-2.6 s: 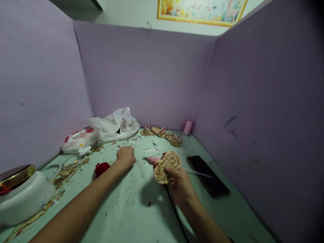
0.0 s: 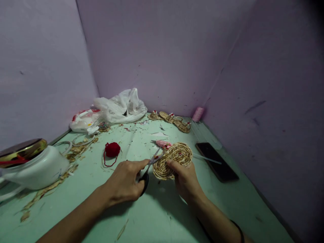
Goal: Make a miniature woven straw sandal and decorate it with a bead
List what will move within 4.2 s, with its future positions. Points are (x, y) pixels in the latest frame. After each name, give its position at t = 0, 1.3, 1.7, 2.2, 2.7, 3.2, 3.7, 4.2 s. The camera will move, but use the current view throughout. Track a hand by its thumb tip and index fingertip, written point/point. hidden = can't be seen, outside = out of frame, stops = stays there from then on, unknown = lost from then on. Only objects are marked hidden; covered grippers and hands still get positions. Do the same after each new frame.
black-handled scissors: (149, 167) (149, 169) (148, 170) (148, 170) (148, 170) (147, 171) (137, 157) (147, 168)
left hand: (140, 180)/(152, 170) (142, 181)/(153, 171) (140, 182)/(151, 178) (139, 184)/(150, 180) (138, 185)/(152, 178) (137, 185)/(150, 178) (137, 171)/(143, 159) (139, 181)/(150, 164)

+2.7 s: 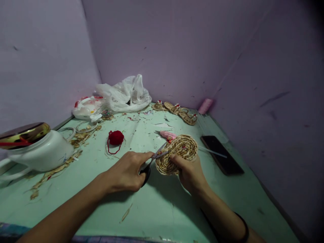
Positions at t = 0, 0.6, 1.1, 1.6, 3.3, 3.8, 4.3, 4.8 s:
miniature woven straw sandal: (176, 155) (176, 154) (181, 148) hidden (160, 181) (151, 145) (156, 148) (163, 159)
black-handled scissors: (152, 159) (151, 160) (141, 146) (150, 157) (145, 149) (128, 140) (134, 144) (140, 147)
left hand: (143, 173)/(156, 167) (141, 173)/(154, 167) (141, 159)/(147, 149) (143, 169)/(154, 153) (151, 160)/(151, 152) (136, 143)/(134, 140) unknown
right hand: (170, 156)/(172, 141) (170, 156)/(170, 143) (177, 148)/(178, 140) unknown

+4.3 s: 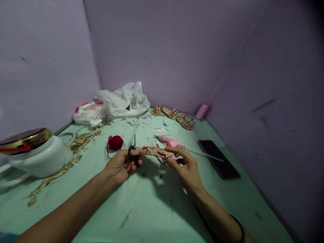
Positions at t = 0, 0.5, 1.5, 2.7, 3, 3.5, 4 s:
miniature woven straw sandal: (154, 153) (161, 164) (150, 181) stops
black-handled scissors: (133, 148) (139, 152) (129, 156) stops
right hand: (166, 157)/(165, 151) (170, 149)/(170, 157) (160, 168)/(159, 166) (159, 167)/(154, 163) (159, 169)/(154, 165) (158, 171)/(152, 167) (157, 169)/(154, 169)

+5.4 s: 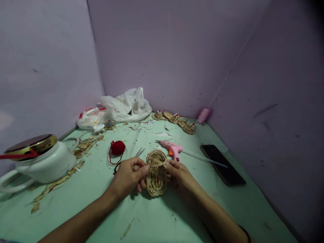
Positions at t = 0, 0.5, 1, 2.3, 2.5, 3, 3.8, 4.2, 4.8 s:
miniature woven straw sandal: (156, 173) (156, 177) (156, 178) (159, 175) (159, 174) (155, 170) (165, 173) (165, 177) (164, 162)
left hand: (151, 167)/(146, 172) (149, 160)/(145, 173) (148, 165)/(147, 174) (152, 171)/(153, 169) (150, 174)/(152, 167) (148, 170)/(147, 164) (146, 161)/(143, 156) (147, 168)/(145, 165) (153, 165)/(151, 163)
right hand: (162, 163)/(163, 167) (165, 158)/(158, 167) (164, 160)/(156, 164) (165, 159)/(161, 159) (166, 157)/(160, 158) (168, 161)/(163, 153) (164, 169)/(159, 164) (160, 167)/(149, 176) (165, 166)/(160, 156)

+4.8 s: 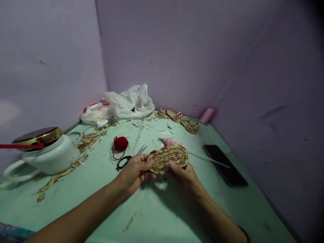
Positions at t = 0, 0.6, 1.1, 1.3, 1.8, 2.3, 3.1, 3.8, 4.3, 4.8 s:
miniature woven straw sandal: (168, 159) (177, 155) (178, 154) (175, 156) (173, 164) (171, 171) (171, 174) stops
black-handled scissors: (134, 157) (136, 157) (138, 153) (138, 145) (147, 156) (154, 168) (152, 170) (153, 170) (153, 171) (141, 147)
left hand: (157, 161)/(154, 160) (129, 165)/(131, 164) (136, 160)/(134, 156) (139, 151)/(135, 149) (146, 168)/(149, 156) (143, 178)/(155, 161) (137, 179)/(155, 164) (137, 180)/(158, 164) (137, 181)/(158, 167) (143, 160)/(144, 149)
right hand: (169, 163)/(164, 153) (181, 150)/(177, 148) (182, 149)/(181, 149) (180, 150)/(175, 147) (172, 158)/(167, 152) (169, 167)/(165, 157) (166, 171)/(166, 165) (166, 172)/(166, 165) (165, 176)/(166, 168) (167, 170)/(165, 163)

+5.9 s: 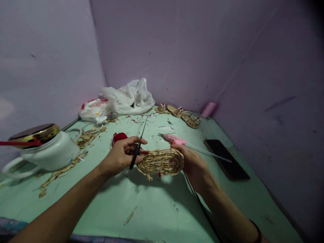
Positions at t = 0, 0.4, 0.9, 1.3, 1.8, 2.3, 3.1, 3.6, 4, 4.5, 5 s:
miniature woven straw sandal: (160, 162) (157, 174) (171, 170) (168, 172) (166, 176) (165, 176) (168, 176) (156, 174) (157, 187) (169, 160) (168, 163)
black-handled scissors: (139, 146) (147, 152) (152, 157) (153, 162) (151, 164) (151, 164) (146, 149) (143, 146) (153, 148) (149, 152) (149, 151)
left hand: (146, 160)/(146, 146) (153, 164)/(154, 151) (144, 169)/(150, 151) (147, 171)/(152, 152) (143, 173)/(151, 154) (142, 174)/(150, 155) (149, 162)/(150, 151) (147, 157)/(149, 145) (160, 157)/(158, 146) (151, 164)/(152, 154) (148, 163)/(150, 152)
right hand: (179, 150)/(170, 148) (157, 174)/(156, 165) (167, 158)/(167, 156) (164, 165)/(160, 162) (163, 167)/(160, 167) (162, 169)/(158, 170) (164, 169)/(161, 163) (168, 160)/(164, 156) (157, 180)/(156, 163) (172, 155)/(172, 146) (168, 160)/(170, 152)

